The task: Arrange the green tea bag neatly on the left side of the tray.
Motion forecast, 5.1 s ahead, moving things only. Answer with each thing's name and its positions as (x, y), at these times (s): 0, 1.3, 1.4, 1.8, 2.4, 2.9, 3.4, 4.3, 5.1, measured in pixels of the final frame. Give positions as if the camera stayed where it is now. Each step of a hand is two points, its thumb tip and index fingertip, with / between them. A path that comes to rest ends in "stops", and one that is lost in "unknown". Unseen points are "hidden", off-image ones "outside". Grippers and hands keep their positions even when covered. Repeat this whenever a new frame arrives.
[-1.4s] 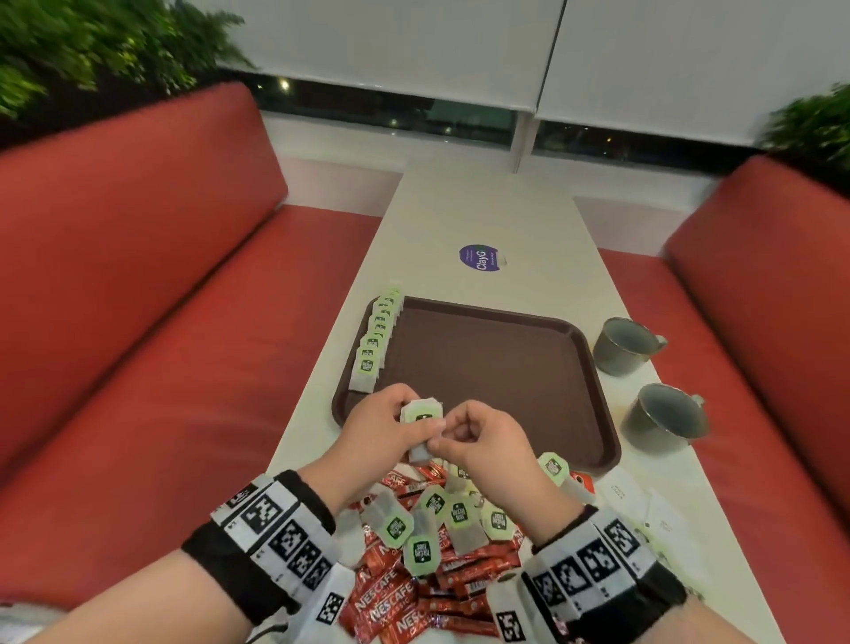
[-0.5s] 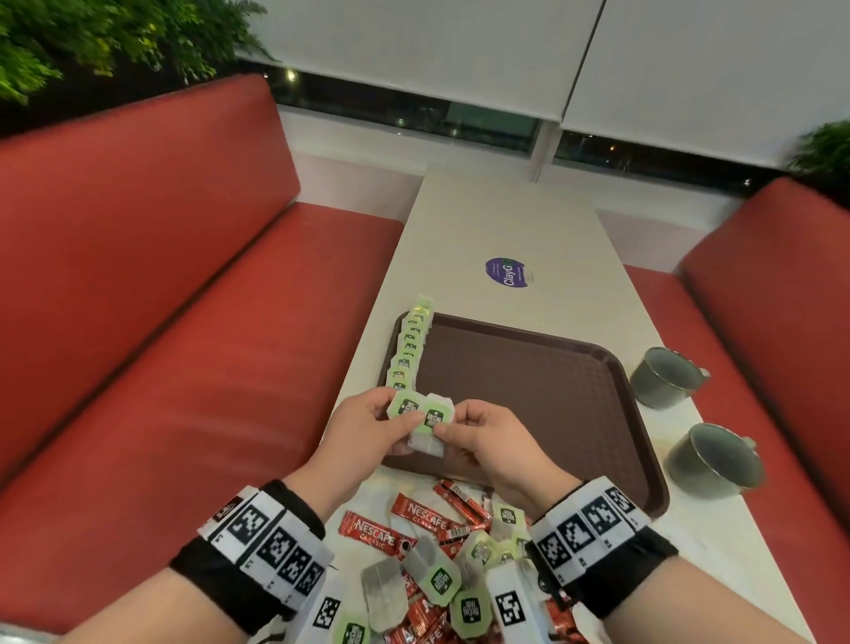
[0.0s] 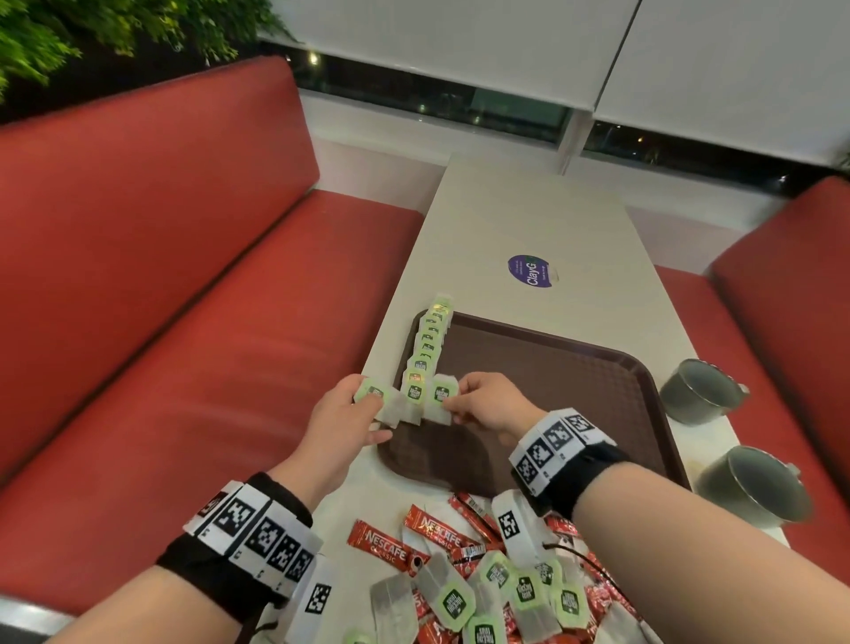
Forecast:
green tea bag: (381, 401) (418, 416) (418, 419) (409, 415) stops
green tea bag: (638, 550) (638, 550) (638, 550) (638, 550) (638, 550) (638, 550) (642, 549) (617, 545) (389, 402)
green tea bag: hidden hidden hidden hidden hidden outside outside (695, 599) (459, 400)
left hand: (375, 396)/(386, 390) (385, 404)/(389, 388) (379, 407)/(384, 394) (372, 412)/(373, 401) (401, 432)/(404, 422) (563, 561)/(565, 543) (629, 549)/(637, 509) (631, 546)/(628, 539) (385, 399)/(400, 389)
right hand: (444, 402)/(454, 402) (422, 426)/(423, 426) (420, 428)/(422, 427) (410, 426)/(414, 410) (535, 389)/(537, 386) (718, 643)/(728, 627) outside/(636, 625) (673, 597)/(677, 595) (463, 405)/(475, 406)

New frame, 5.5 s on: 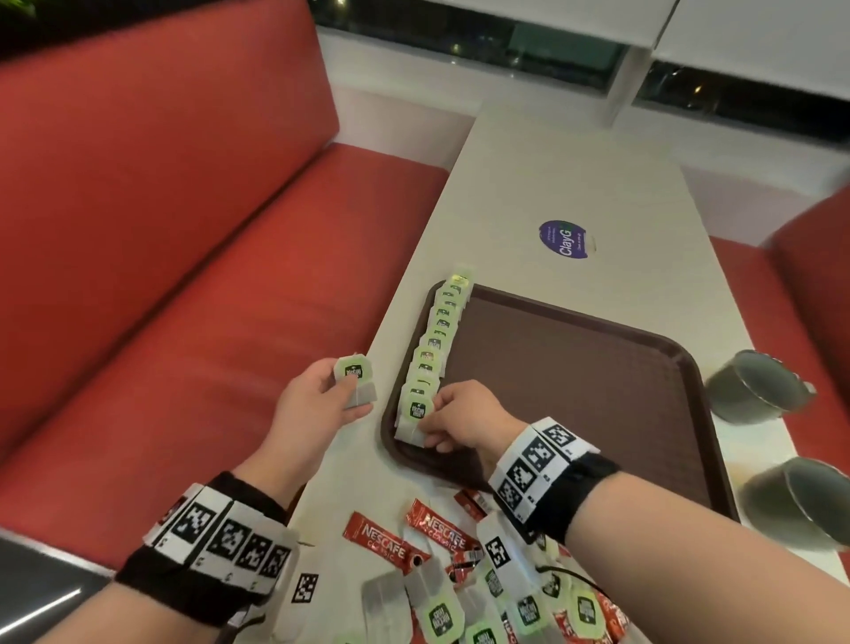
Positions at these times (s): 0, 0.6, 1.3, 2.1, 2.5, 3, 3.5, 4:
green tea bag: (355, 378) (397, 384) (493, 292) stops
green tea bag: hidden hidden hidden (494, 585) (494, 585) (489, 585) (523, 552) (553, 476)
green tea bag: (436, 608) (436, 608) (436, 608) (436, 608) (436, 608) (439, 616) (441, 542) (426, 499)
left hand: (350, 374)/(363, 364) (400, 391)/(399, 368) (390, 383)/(387, 360) (367, 406)/(368, 389) (407, 510)/(415, 504) (423, 589)/(462, 578) (446, 539)/(429, 542) (439, 473)/(449, 476)
right hand: (422, 428)/(435, 415) (445, 393)/(446, 391) (499, 305)/(501, 303) (519, 284)/(522, 282) (542, 527)/(546, 517) (471, 616)/(495, 549) (524, 550)/(539, 556) (563, 466)/(566, 473)

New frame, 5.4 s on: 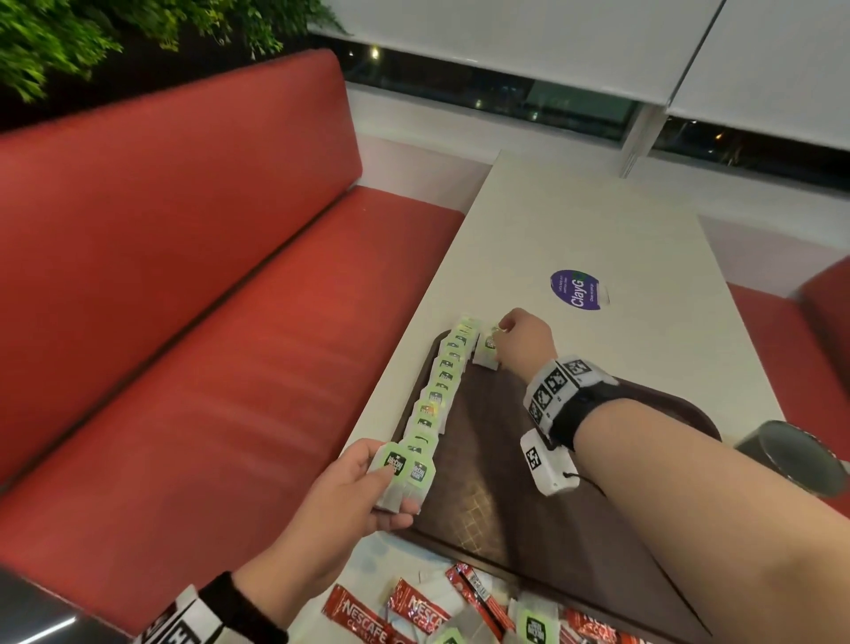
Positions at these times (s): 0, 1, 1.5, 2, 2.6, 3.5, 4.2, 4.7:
green tea bag: (392, 473) (489, 353) (483, 360) (493, 368) (493, 368) (493, 368) hidden hidden
green tea bag: outside outside outside outside outside (554, 574) (484, 360) (485, 356)
green tea bag: outside outside outside (459, 643) outside (429, 591) (366, 509) (386, 472)
left hand: (391, 467)/(407, 461) (365, 490)/(361, 460) (361, 510)/(365, 502) outside/(481, 596) outside/(481, 599) (416, 604)/(426, 568) (372, 531)/(348, 526) (390, 500)/(382, 491)
right hand: (501, 333)/(497, 330) (496, 346)/(498, 346) (496, 359)/(496, 353) outside outside (554, 592)/(576, 604) (493, 370)/(500, 370) (462, 377)/(465, 379)

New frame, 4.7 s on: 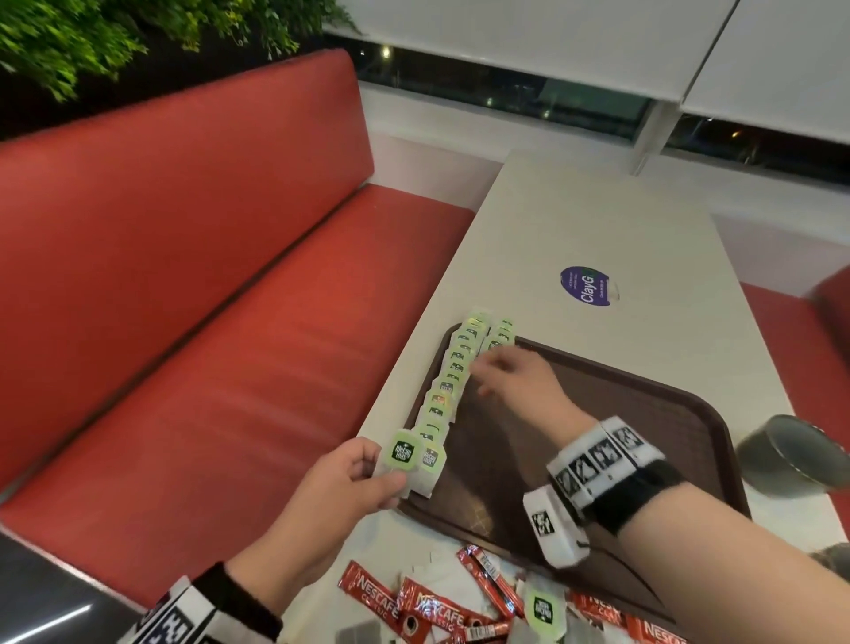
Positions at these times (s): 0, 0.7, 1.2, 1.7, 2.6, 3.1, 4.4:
green tea bag: (400, 455) (496, 361) stops
green tea bag: outside outside outside outside outside outside (508, 388)
green tea bag: outside outside outside outside (529, 639) (488, 601) (443, 476)
left hand: (404, 482)/(396, 474) (368, 493)/(357, 471) (321, 527)/(312, 507) outside (522, 640)/outside (488, 604)/(505, 541) (447, 486)/(458, 462)
right hand: (473, 367)/(476, 369) (505, 366)/(505, 366) (505, 355)/(509, 351) (560, 641)/(557, 607) outside/(574, 631) outside (511, 400)/(515, 405)

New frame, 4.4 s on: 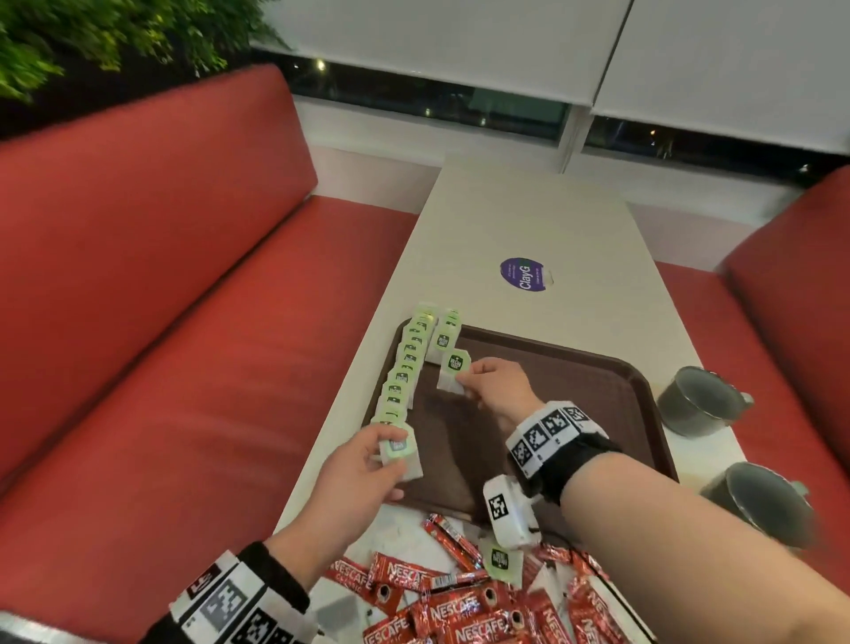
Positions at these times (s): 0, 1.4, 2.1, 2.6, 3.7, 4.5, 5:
green tea bag: (400, 451) (439, 365) stops
green tea bag: (501, 559) (501, 559) (501, 559) (501, 559) (512, 547) (458, 495) (365, 468)
green tea bag: hidden hidden hidden hidden (652, 611) (509, 537) (453, 406)
left hand: (404, 460)/(412, 437) (380, 444)/(376, 445) (339, 478)/(334, 477) (456, 545)/(458, 540) (519, 562)/(506, 556) (489, 530)/(491, 516) (367, 461)/(383, 444)
right hand: (459, 379)/(463, 383) (446, 379)/(456, 378) (445, 366)/(454, 368) (588, 593)/(591, 574) outside (506, 568)/(509, 526) (457, 412)/(464, 421)

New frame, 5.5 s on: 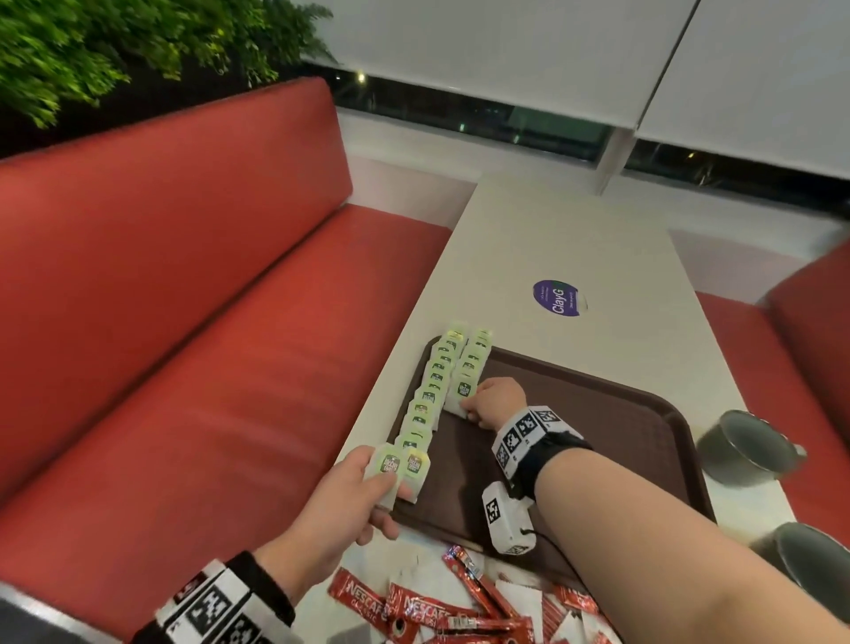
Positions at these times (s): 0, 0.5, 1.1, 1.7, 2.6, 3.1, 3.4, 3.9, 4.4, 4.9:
green tea bag: (385, 471) (412, 452) (457, 406) (456, 403) (456, 403) (456, 403) (456, 403) (456, 403) hidden hidden
green tea bag: outside outside outside outside outside outside outside (591, 579) (451, 419) (450, 417)
green tea bag: outside outside outside outside outside (313, 633) (344, 602) (330, 554) (344, 495) (359, 499)
left hand: (393, 472)/(405, 457) (419, 458)/(425, 448) (371, 464)/(370, 454) (342, 622)/(346, 604) outside/(369, 628) (331, 630)/(339, 612) (356, 598)/(346, 602) (343, 528)/(334, 542) (345, 517)/(348, 498) (356, 512)/(361, 497)
right hand: (464, 406)/(470, 402) (421, 444)/(429, 447) (464, 414)/(474, 415) (472, 452)/(476, 450) outside outside outside (592, 586)/(598, 610) (461, 424)/(464, 420) (462, 415)/(471, 413)

